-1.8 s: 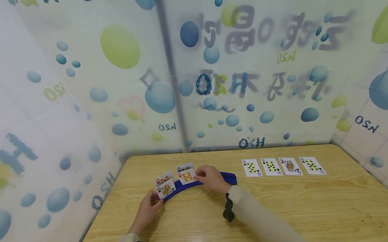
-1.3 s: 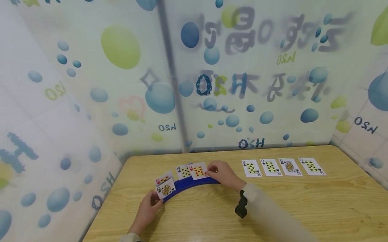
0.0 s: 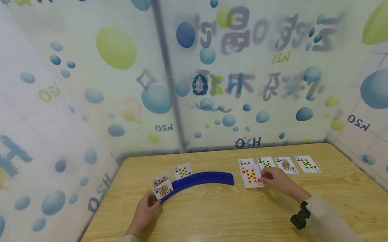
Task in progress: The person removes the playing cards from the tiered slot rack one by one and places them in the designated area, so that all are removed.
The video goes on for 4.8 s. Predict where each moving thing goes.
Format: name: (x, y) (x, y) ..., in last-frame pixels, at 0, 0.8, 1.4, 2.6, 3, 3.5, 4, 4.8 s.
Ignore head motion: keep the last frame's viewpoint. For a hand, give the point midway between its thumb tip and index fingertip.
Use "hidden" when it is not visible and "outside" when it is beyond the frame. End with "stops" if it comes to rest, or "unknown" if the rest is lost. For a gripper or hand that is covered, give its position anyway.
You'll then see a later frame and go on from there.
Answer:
nine of hearts playing card: (252, 176) (258, 189) stops
right hand: (256, 179) (262, 190) (262, 193) (233, 180) (214, 177) (198, 174) (191, 174) (188, 176)

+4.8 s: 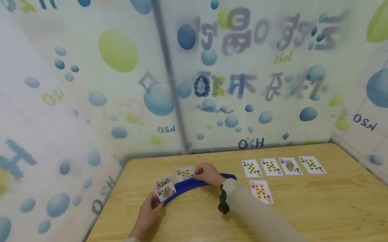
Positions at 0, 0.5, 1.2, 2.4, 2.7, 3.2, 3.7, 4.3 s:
eight of spades playing card: (185, 173) (186, 173) (194, 167) (228, 161) (238, 163) (262, 170) (278, 180) (284, 190)
right hand: (191, 177) (193, 175) (200, 170) (235, 166) (246, 168) (269, 177) (286, 186) (292, 192)

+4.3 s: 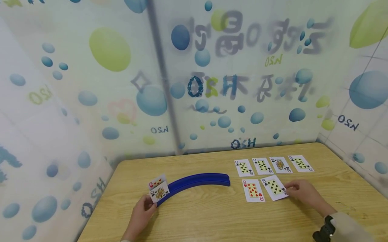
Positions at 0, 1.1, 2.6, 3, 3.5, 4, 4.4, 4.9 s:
right hand: (283, 190) (282, 193) (205, 181) (185, 184) (171, 188) (167, 191) stops

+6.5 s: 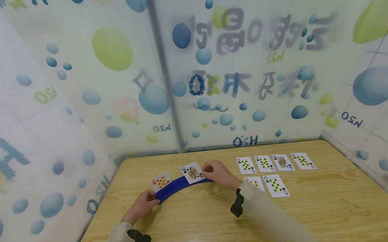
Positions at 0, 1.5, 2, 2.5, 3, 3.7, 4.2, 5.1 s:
queen of spades playing card: (193, 173) (273, 164) (295, 171) (297, 183) stops
right hand: (198, 173) (278, 166) (301, 173) (304, 184) (304, 185) (300, 181) (263, 173) (208, 173)

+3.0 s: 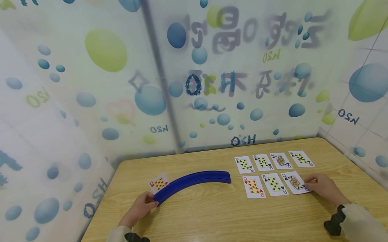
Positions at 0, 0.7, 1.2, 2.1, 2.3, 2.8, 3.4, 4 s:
right hand: (302, 183) (299, 180) (261, 172) (206, 174) (197, 176) (178, 180) (166, 182) (165, 186)

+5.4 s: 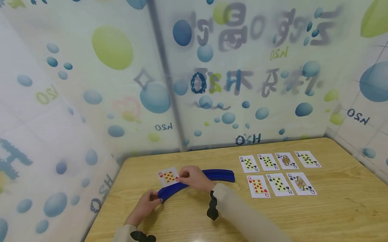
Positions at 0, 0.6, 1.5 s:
eight of hearts playing card: (169, 177) (190, 161) (236, 150)
right hand: (175, 180) (198, 167) (242, 157)

